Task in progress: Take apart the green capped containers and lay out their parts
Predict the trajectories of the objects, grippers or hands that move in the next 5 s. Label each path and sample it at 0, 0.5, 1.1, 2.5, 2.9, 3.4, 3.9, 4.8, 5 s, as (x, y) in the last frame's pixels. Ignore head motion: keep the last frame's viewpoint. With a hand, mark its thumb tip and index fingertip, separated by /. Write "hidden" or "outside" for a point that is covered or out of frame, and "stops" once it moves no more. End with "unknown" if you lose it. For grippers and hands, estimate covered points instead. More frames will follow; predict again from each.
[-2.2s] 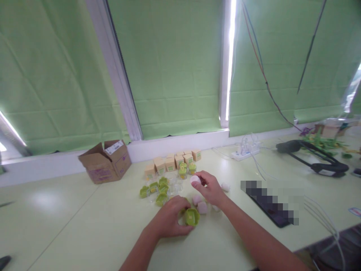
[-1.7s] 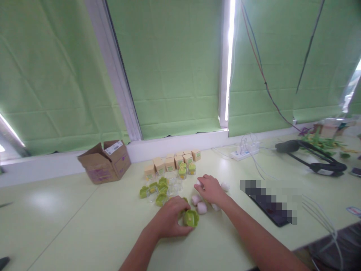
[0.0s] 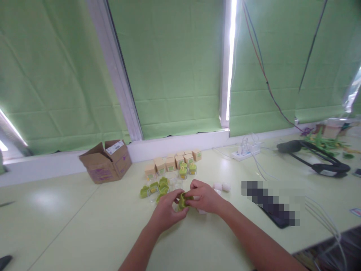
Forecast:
green plastic cap: (183, 201) (183, 201) (183, 203) (185, 202) (188, 209) (191, 218) (186, 210) (180, 207) (181, 209)
small yellow ring handle: hidden hidden hidden (197, 179) (206, 186) (208, 193) hidden hidden hidden
left hand: (185, 208)/(185, 194) (185, 208)/(185, 193) (185, 210)/(186, 195) (183, 211)/(183, 196) (185, 217)/(187, 202) (191, 227)/(191, 214) (186, 219)/(187, 207) (187, 207)/(187, 208) (187, 207)/(186, 211)
right hand: (187, 203)/(187, 202) (187, 201)/(189, 202) (187, 203)/(188, 203) (200, 178)/(197, 181) (208, 182)/(207, 185) (209, 190)/(208, 192) (207, 188)/(209, 191) (201, 184)/(203, 187) (197, 184)/(200, 187)

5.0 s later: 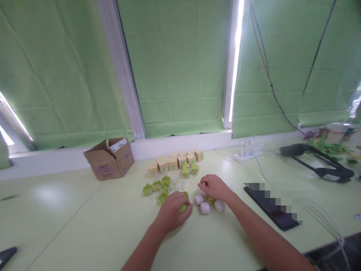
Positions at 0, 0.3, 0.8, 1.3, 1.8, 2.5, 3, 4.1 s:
green plastic cap: (195, 167) (195, 167) (194, 168) (194, 170) (195, 172) (192, 191) (188, 195) (189, 197)
clear plastic cup: (195, 172) (195, 172) (194, 174) (194, 175) (195, 177) (187, 196) (182, 198) (182, 200)
small yellow ring handle: hidden hidden hidden hidden hidden (196, 185) (191, 193) (192, 192)
left hand: (190, 205)/(189, 210) (190, 206)/(189, 210) (189, 206)/(188, 209) (188, 207)/(187, 209) (188, 206)/(187, 208) (188, 202)/(187, 189) (189, 205)/(189, 189) (191, 205)/(190, 191)
right hand: (200, 184)/(202, 187) (196, 183)/(198, 174) (194, 177)/(196, 167) (195, 175)/(197, 170) (195, 177)/(197, 173) (197, 202)/(191, 190) (192, 196)/(187, 188) (193, 194)/(187, 195)

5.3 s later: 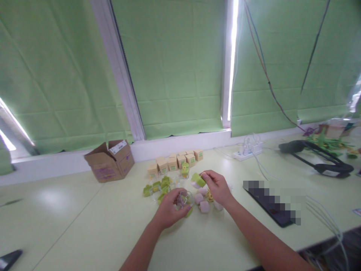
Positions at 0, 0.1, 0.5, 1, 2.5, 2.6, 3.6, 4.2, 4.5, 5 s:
green plastic cap: (199, 180) (199, 179) (197, 182) (197, 183) (193, 198) (193, 201) (187, 210) (185, 199) (185, 198) (184, 196)
clear plastic cup: (182, 199) (182, 199) (185, 207) (192, 216) (188, 212) stops
white cylindrical insert: (196, 185) (196, 184) (195, 188) (195, 189) (192, 205) (191, 208) (187, 205) (191, 197) stops
small yellow ring handle: (201, 175) (202, 174) (200, 177) (199, 178) (194, 190) hidden hidden hidden hidden hidden
green plastic cap: hidden hidden hidden (184, 194) (186, 186) stops
left hand: (187, 207)/(186, 193) (187, 207)/(186, 193) (190, 217)/(191, 198) (194, 229)/(198, 209) (182, 203)/(190, 189) (181, 205)/(193, 191) (191, 215)/(186, 206) (190, 206)/(183, 203) (192, 206)/(185, 201) (186, 199)/(187, 191)
right hand: (204, 175)/(201, 178) (204, 175)/(201, 178) (202, 177)/(199, 181) (201, 177)/(198, 182) (194, 188)/(192, 195) (193, 191)/(191, 197) (191, 202)/(188, 189) (189, 203)/(185, 194) (188, 203)/(186, 197) (188, 208)/(184, 193)

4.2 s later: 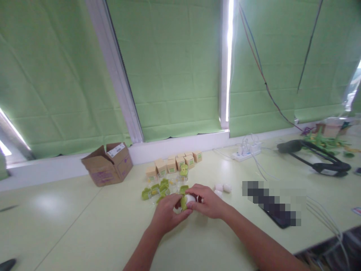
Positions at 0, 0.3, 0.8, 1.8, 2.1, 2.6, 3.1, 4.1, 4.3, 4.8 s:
white cylindrical insert: (190, 199) (190, 199) (190, 199) (189, 201) (191, 199) (192, 202) (195, 213) (198, 224) stops
left hand: (190, 209)/(182, 206) (191, 209)/(184, 204) (185, 203)/(187, 194) (183, 203)/(189, 196) (187, 209)/(188, 193) (186, 213)/(189, 197) (182, 204)/(179, 191) (185, 205)/(184, 191) (188, 208)/(187, 194) (190, 211)/(191, 196)
right hand: (188, 206)/(184, 197) (187, 207)/(185, 200) (187, 212)/(183, 196) (187, 209)/(184, 198) (188, 207)/(186, 196) (191, 209)/(186, 200) (193, 221)/(191, 209) (191, 202)/(191, 202) stops

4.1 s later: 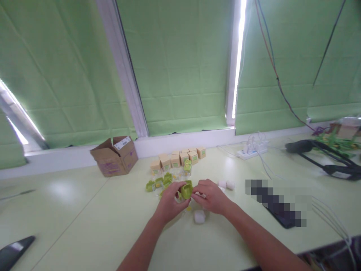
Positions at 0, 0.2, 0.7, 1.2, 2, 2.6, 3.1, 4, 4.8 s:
green plastic cap: (186, 192) (188, 194) (189, 197) (189, 198) (189, 197) (188, 196) (185, 193) (178, 208) (179, 212)
small yellow ring handle: hidden hidden hidden hidden hidden (195, 193) (206, 179) (212, 188) (211, 192)
left hand: (188, 198)/(187, 185) (190, 201)/(190, 188) (192, 204)/(193, 190) (193, 205)/(194, 190) (191, 205)/(195, 191) (189, 203)/(189, 190) (185, 201)/(183, 188) (172, 217)/(179, 201) (175, 224)/(181, 203)
right hand: (193, 196)/(194, 196) (192, 196)/(192, 197) (192, 196)/(193, 197) (192, 197)/(195, 197) (196, 198)/(195, 198) (201, 191)/(199, 193) (210, 178)/(208, 181) (213, 184)/(214, 186) (211, 186)/(214, 187)

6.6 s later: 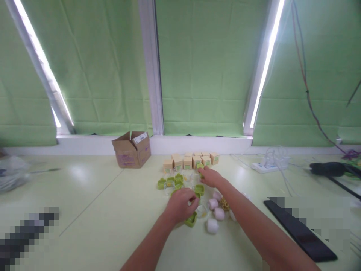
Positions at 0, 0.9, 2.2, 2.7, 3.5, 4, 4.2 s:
green plastic cap: (201, 172) (206, 200) (205, 200) (205, 199) (211, 190) (213, 188) (213, 188)
clear plastic cup: (200, 178) (198, 200) (197, 201) (197, 201) (199, 200) (202, 207) (205, 215)
left hand: (196, 199)/(193, 205) (201, 205)/(203, 193) (203, 212)/(205, 194) (204, 212)/(204, 192) (202, 211)/(202, 193) (201, 219)/(205, 201) (207, 231)/(208, 207)
right hand: (202, 180)/(200, 172) (206, 211)/(200, 194) (207, 200)/(211, 203) (208, 199)/(211, 203) (216, 188)/(215, 193) (218, 185)/(215, 188) (218, 185)/(215, 187)

